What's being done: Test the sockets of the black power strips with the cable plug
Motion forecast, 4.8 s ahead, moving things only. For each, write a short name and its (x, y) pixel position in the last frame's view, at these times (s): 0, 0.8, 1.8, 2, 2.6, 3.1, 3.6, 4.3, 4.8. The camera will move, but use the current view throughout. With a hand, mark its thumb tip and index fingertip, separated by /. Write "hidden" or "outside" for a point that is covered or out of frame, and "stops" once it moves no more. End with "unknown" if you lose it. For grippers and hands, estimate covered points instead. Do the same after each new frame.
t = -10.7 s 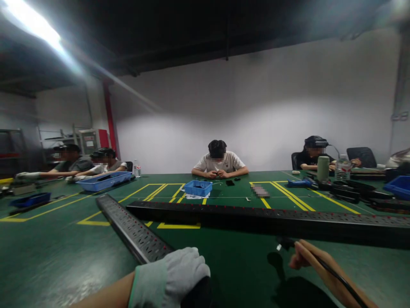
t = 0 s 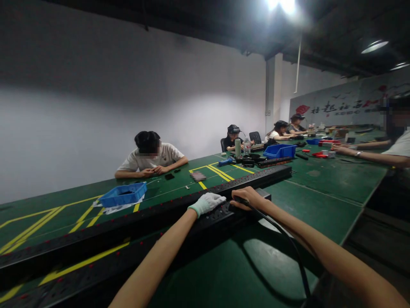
left hand: (226, 199)/(224, 201) (220, 210)/(222, 203) (225, 210)/(227, 204) (223, 212)/(225, 203) stops

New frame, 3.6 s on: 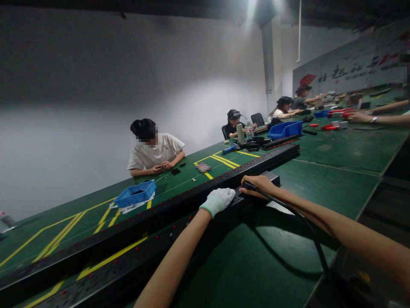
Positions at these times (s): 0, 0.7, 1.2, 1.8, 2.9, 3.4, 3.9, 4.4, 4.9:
black cable with plug: (296, 212) (296, 212) (296, 213) (296, 213) (302, 199) (288, 212) (282, 223) stops
right hand: (242, 189)/(243, 186) (242, 189)/(243, 185) (242, 191)/(243, 185) (242, 189)/(244, 186) (246, 170)/(247, 167) (230, 193)/(231, 187) (230, 197)/(233, 192) stops

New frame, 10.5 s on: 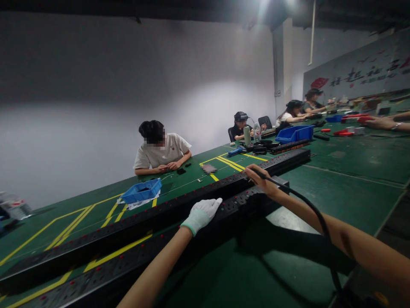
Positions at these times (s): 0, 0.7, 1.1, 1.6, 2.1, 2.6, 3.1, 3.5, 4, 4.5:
black cable with plug: (306, 201) (275, 222) (274, 238) stops
right hand: (248, 170)/(247, 174) (221, 203)/(224, 196) (225, 206)/(229, 202) (226, 208)/(227, 200) (227, 207)/(225, 199) stops

